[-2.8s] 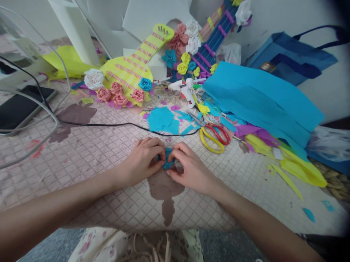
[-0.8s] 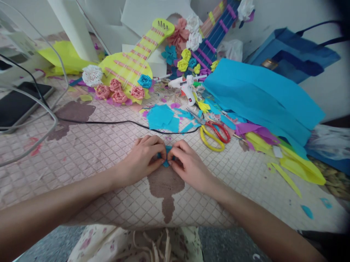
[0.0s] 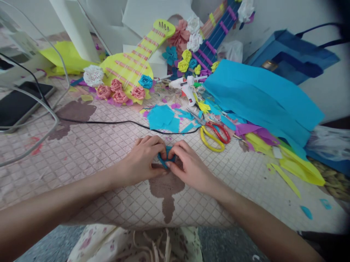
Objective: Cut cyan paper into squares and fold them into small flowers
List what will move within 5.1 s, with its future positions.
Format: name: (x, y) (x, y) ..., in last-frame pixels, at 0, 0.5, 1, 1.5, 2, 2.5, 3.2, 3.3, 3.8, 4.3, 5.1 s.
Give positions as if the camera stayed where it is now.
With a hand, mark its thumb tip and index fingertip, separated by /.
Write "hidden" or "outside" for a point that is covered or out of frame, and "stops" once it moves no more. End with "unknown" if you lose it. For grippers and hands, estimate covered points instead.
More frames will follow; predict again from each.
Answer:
left hand: (164, 170)/(164, 160) (163, 162)/(162, 161) (161, 160)/(162, 163) (161, 159)/(161, 161) (161, 159)/(161, 162) (162, 159)/(161, 161) (163, 159)/(162, 161) (163, 159)/(162, 160) (163, 159)/(163, 161) (162, 158)/(163, 158) (166, 159)/(164, 151)

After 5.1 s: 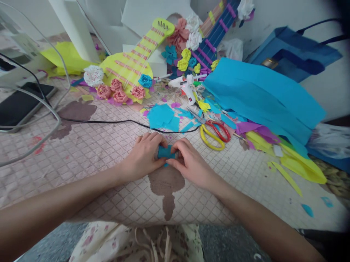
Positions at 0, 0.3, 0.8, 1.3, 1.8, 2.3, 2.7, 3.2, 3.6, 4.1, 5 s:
small cyan paper square: (166, 153) (166, 154) (166, 154) (166, 154) (170, 142) (170, 154) (169, 154) (169, 155) (173, 146) (168, 152) (167, 159)
left hand: (166, 158)/(164, 150) (166, 158)/(164, 150) (161, 152)/(162, 147) (163, 149)/(163, 144) (170, 149)/(169, 139) (167, 154)/(163, 152) (174, 145)/(165, 150) (167, 148)/(168, 145) (162, 148)/(173, 142) (161, 153)/(163, 158) (159, 159)/(160, 165)
right hand: (171, 160)/(172, 157) (174, 159)/(175, 156) (166, 164)/(171, 155) (176, 146)/(177, 144) (176, 144)/(181, 144) (174, 149)/(174, 142) (174, 148)/(177, 149) (179, 155)/(172, 149) (180, 151)/(175, 144) (179, 158)/(175, 157) (175, 163)/(172, 166)

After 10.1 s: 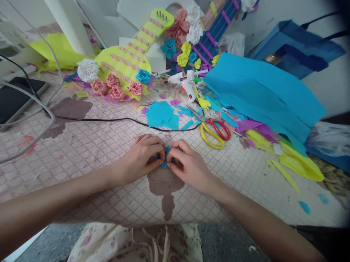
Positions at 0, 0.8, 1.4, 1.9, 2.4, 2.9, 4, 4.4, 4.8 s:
left hand: (162, 159)/(163, 163) (160, 161)/(163, 161) (161, 160)/(162, 162) (160, 161)/(162, 162) (162, 168)/(162, 162) (161, 159)/(163, 159) stops
right hand: (171, 163)/(169, 164) (170, 165)/(169, 164) (170, 165)/(170, 164) (170, 165)/(169, 164) (172, 165)/(169, 164) (172, 163)/(169, 163) (171, 162)/(170, 162) (170, 164)/(169, 162) (165, 170)/(169, 162)

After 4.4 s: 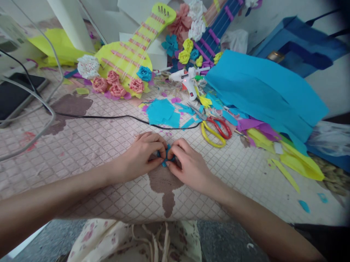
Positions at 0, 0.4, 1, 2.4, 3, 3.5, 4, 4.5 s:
left hand: (161, 158)/(164, 161) (161, 158)/(164, 161) (160, 156)/(164, 156) (165, 159)/(164, 145) (165, 147)/(163, 141) (165, 156)/(162, 151) (169, 152)/(164, 153) (167, 151)/(160, 153)
right hand: (170, 162)/(170, 160) (165, 168)/(170, 160) (166, 164)/(169, 159) (172, 148)/(172, 145) (174, 147)/(172, 147) (177, 149)/(178, 149) (176, 151)/(178, 145) (175, 150)/(177, 149)

